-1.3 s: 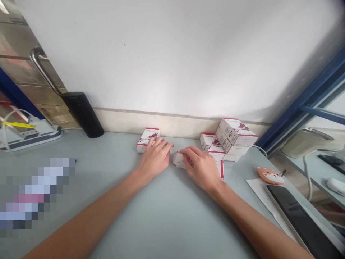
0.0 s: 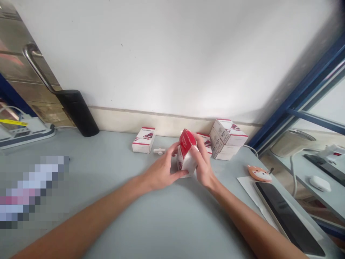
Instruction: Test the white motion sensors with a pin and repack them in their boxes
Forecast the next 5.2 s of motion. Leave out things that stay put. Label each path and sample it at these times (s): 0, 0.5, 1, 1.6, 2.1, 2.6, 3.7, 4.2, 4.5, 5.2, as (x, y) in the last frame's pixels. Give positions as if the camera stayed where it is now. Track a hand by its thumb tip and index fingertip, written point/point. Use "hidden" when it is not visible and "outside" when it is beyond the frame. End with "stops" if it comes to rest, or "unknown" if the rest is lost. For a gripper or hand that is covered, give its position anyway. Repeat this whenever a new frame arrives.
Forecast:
red and white sensor box: (187, 153) (180, 151) (177, 149) (178, 153) (181, 154) (180, 152) (192, 153) (189, 157) (190, 158) (183, 146)
white motion sensor: hidden hidden hidden hidden hidden hidden (207, 152) (216, 146) stops
left hand: (187, 172)/(181, 142) (177, 161)/(175, 137) (176, 158)/(175, 135) (176, 161)/(179, 137) (178, 166)/(183, 141) (180, 170)/(182, 139) (182, 169)/(188, 144) (181, 172)/(188, 151) (181, 172)/(188, 152) (182, 158)/(181, 142)
right hand: (193, 145)/(187, 133) (188, 149)/(193, 130) (191, 143)/(187, 139) (192, 143)/(186, 139) (193, 155)/(185, 144) unknown

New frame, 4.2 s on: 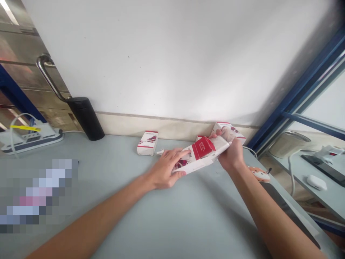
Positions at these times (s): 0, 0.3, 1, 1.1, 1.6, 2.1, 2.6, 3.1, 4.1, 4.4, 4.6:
red and white sensor box: (192, 158) (193, 158) (186, 148) (186, 149) (176, 155) stops
white motion sensor: (216, 147) (217, 150) (216, 149) (216, 149) (198, 154) (199, 173) (197, 196) (192, 193) (184, 160) (189, 164) (196, 172)
clear plastic bag: (223, 140) (223, 141) (226, 143) (225, 143) (204, 147) (204, 149) (180, 139) stops
left hand: (184, 173)/(190, 153) (184, 172)/(190, 154) (184, 159)/(183, 144) (185, 160)/(182, 144) (201, 172)/(191, 151) (204, 171)/(205, 169) (203, 204)/(204, 198) (196, 201)/(202, 195) (192, 162)/(192, 151) (184, 150)/(200, 163) (191, 158)/(207, 174)
right hand: (220, 129)/(222, 133) (224, 130)/(225, 125) (238, 129)/(241, 126) (236, 129)/(238, 128) (207, 136)/(212, 131) (215, 127)/(217, 129) (189, 151)/(185, 145) (206, 151)/(205, 147) (200, 135)/(189, 141) (206, 131)/(204, 139) (228, 118)/(229, 126)

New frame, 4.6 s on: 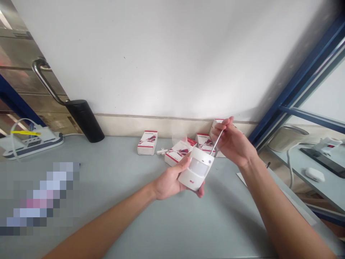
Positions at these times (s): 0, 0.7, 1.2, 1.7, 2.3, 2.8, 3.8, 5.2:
white motion sensor: (196, 169) (188, 174) (193, 180) (196, 181) (197, 181) (196, 177) (184, 158) (171, 149)
clear plastic bag: (180, 137) (180, 137) (180, 137) (180, 137) (180, 137) (180, 137) (180, 137) (211, 132)
left hand: (190, 156)/(207, 171) (184, 156)/(197, 178) (189, 161)/(203, 185) (191, 173)/(206, 178) (192, 172)/(207, 177) (189, 168)/(205, 175) (178, 150)/(193, 152) (165, 143)/(178, 149)
right hand: (226, 115)/(227, 123) (269, 110)/(283, 114) (272, 113)/(269, 117) (281, 111)/(280, 115) (283, 114)/(283, 115) (287, 114)/(282, 113) (201, 140)/(191, 145) (233, 130)/(229, 133)

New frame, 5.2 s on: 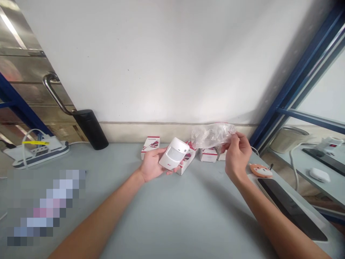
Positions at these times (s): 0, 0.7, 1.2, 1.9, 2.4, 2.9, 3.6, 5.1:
white motion sensor: (174, 154) (178, 162) (186, 161) (197, 160) (197, 160) (195, 164) (186, 156) (185, 148)
clear plastic bag: (212, 135) (202, 146) (192, 148) (199, 151) (198, 156) (195, 160) (186, 154) (185, 148)
left hand: (168, 148)/(181, 153) (174, 156)/(186, 152) (182, 155)/(190, 152) (194, 172)/(194, 153) (195, 172)/(197, 166) (197, 171)/(196, 159) (190, 158)/(186, 151) (180, 151)/(175, 143)
right hand: (233, 133)/(230, 136) (221, 134)/(216, 137) (197, 151)/(191, 151) (199, 165)/(196, 158) (198, 176)/(195, 168) (195, 182)/(187, 168) (194, 172)/(196, 171) (200, 149)/(203, 152)

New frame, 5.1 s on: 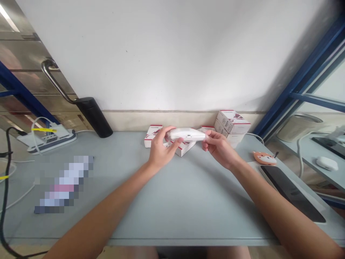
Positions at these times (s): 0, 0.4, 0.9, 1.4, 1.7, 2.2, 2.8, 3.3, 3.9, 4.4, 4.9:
red and white sensor box: (185, 146) (185, 146) (185, 146) (185, 146) (185, 142) (185, 135) (182, 140) (185, 144) (178, 140) (181, 139) (197, 139)
white motion sensor: (187, 135) (188, 145) (193, 132) (181, 148) (187, 143) (215, 124) (213, 125) (216, 127) (205, 129) hidden hidden
clear plastic bag: (187, 135) (187, 145) (191, 132) (181, 145) (187, 141) (217, 122) (214, 122) (217, 123) (206, 127) hidden hidden
left hand: (182, 138)/(177, 130) (182, 135)/(186, 140) (186, 136)/(187, 139) (179, 131)/(179, 142) (183, 134)/(187, 140) (178, 140)/(179, 132) (168, 132)/(174, 135) (172, 134)/(172, 145) (166, 133)/(172, 143) (170, 138)/(180, 141) (185, 143)/(192, 143)
right hand: (202, 136)/(206, 139) (202, 135)/(205, 140) (205, 133)/(206, 136) (182, 164)/(185, 136) (188, 159)/(185, 132) (204, 134)/(220, 114) (202, 134)/(218, 115) (203, 137)/(218, 122) (199, 138)/(212, 123) (202, 136)/(200, 128) (206, 134)/(206, 125)

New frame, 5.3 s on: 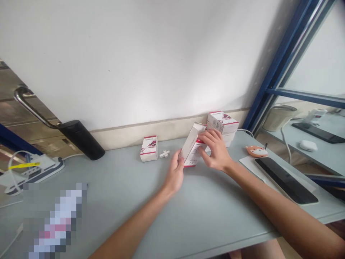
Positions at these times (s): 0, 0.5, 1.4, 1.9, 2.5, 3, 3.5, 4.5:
red and white sensor box: (192, 147) (182, 148) (198, 163) (201, 169) (179, 153) (176, 147) stops
small white mounting bracket: (164, 154) (164, 154) (164, 154) (163, 155) (188, 137) (186, 143) (178, 148) (179, 147)
left hand: (185, 155)/(185, 148) (184, 158)/(170, 139) (186, 178)/(188, 176) (189, 182)/(191, 181) (183, 167)/(177, 158) (184, 158)/(176, 145) (178, 154)/(177, 145) (175, 153)/(178, 151)
right hand: (200, 149)/(193, 141) (204, 147)/(201, 135) unknown

